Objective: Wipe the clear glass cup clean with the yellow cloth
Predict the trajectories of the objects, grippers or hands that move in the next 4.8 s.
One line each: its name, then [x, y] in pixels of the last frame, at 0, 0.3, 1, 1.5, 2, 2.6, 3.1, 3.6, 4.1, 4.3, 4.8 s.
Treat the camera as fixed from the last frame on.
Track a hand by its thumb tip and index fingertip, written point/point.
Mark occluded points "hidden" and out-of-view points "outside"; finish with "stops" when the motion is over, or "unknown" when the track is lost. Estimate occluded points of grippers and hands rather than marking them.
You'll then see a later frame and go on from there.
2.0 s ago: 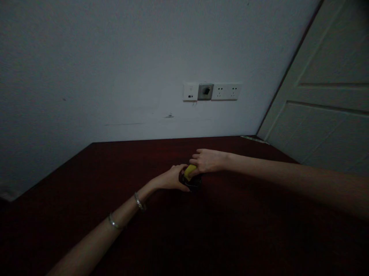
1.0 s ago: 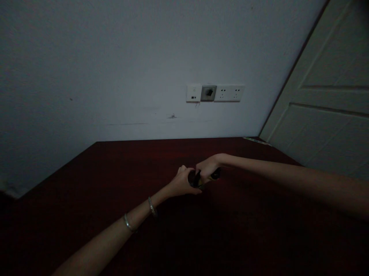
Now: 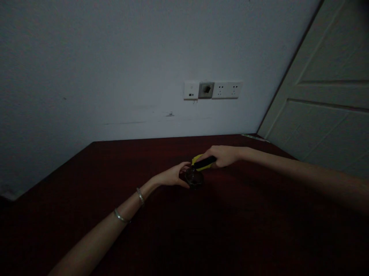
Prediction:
yellow cloth with black edge: [203, 161] [204, 161] [195, 168] [193, 171] [204, 172] [216, 161] [217, 162] [213, 170] [210, 172] [209, 173] [196, 163]
left hand: [189, 189]/[194, 165] [197, 190]/[194, 174] [198, 189]/[194, 159] [198, 188]/[193, 171] [199, 187]/[191, 169] [198, 189]/[193, 166] [197, 189]/[190, 163] [203, 189]/[187, 163] [202, 186]/[188, 165] [201, 186]/[192, 171] [199, 185]/[192, 169]
right hand: [213, 167]/[195, 165] [218, 163]/[199, 163] [202, 168]/[198, 173] [203, 177]/[199, 174] [194, 177]/[194, 178] [214, 157]/[208, 157] [217, 158]/[211, 158] [211, 163]/[208, 160] [206, 169]/[202, 160] [205, 174]/[200, 161] [198, 168]/[190, 160]

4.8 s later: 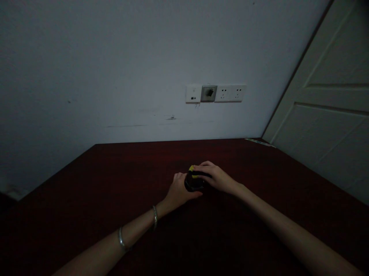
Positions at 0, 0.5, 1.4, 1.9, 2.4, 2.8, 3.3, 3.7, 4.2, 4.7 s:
yellow cloth with black edge: [197, 172] [206, 176] [207, 176] [198, 172] [206, 178] [200, 173] [204, 178] [205, 177] [206, 176] [206, 181]
right hand: [200, 177]/[191, 169] [208, 179]/[198, 176] [208, 179]/[198, 177] [201, 173]/[191, 169] [209, 179]/[198, 178] [202, 175]/[193, 169] [208, 185]/[199, 177] [207, 183]/[202, 176] [208, 182]/[202, 175] [207, 188]/[201, 181]

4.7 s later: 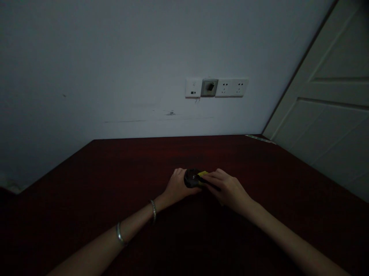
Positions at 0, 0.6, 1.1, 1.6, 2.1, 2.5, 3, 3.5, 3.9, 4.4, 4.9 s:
yellow cloth with black edge: [205, 178] [202, 178] [203, 178] [190, 178] [199, 179] [191, 178] [208, 168] [209, 175] [214, 176] [218, 182] [222, 179]
left hand: [200, 191]/[192, 177] [200, 188]/[192, 178] [200, 191]/[192, 176] [198, 191]/[191, 179] [200, 192]/[192, 176] [200, 190]/[192, 179] [201, 192]/[192, 176] [201, 191]/[193, 174] [199, 190]/[193, 174] [199, 190]/[193, 174] [199, 192]/[186, 165]
right hand: [206, 185]/[200, 178] [205, 189]/[197, 182] [211, 187]/[199, 179] [192, 185]/[187, 182] [203, 185]/[195, 183] [194, 186]/[188, 183] [212, 176]/[204, 172] [210, 181]/[202, 176] [212, 178]/[206, 171] [213, 182]/[206, 175] [217, 172]/[212, 165]

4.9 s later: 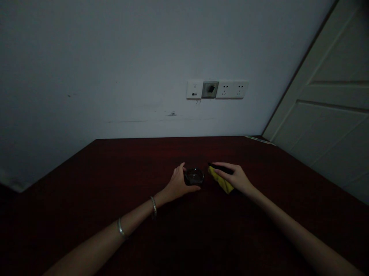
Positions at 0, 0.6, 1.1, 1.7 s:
yellow cloth with black edge: [221, 177] [220, 178] [192, 169] [188, 169]
left hand: [199, 189]/[186, 164] [197, 191]/[191, 168] [198, 191]/[196, 168] [198, 189]/[196, 173]
right hand: [216, 170]/[212, 164] [215, 171]/[211, 164] [196, 173]/[188, 168] [189, 172]/[187, 170]

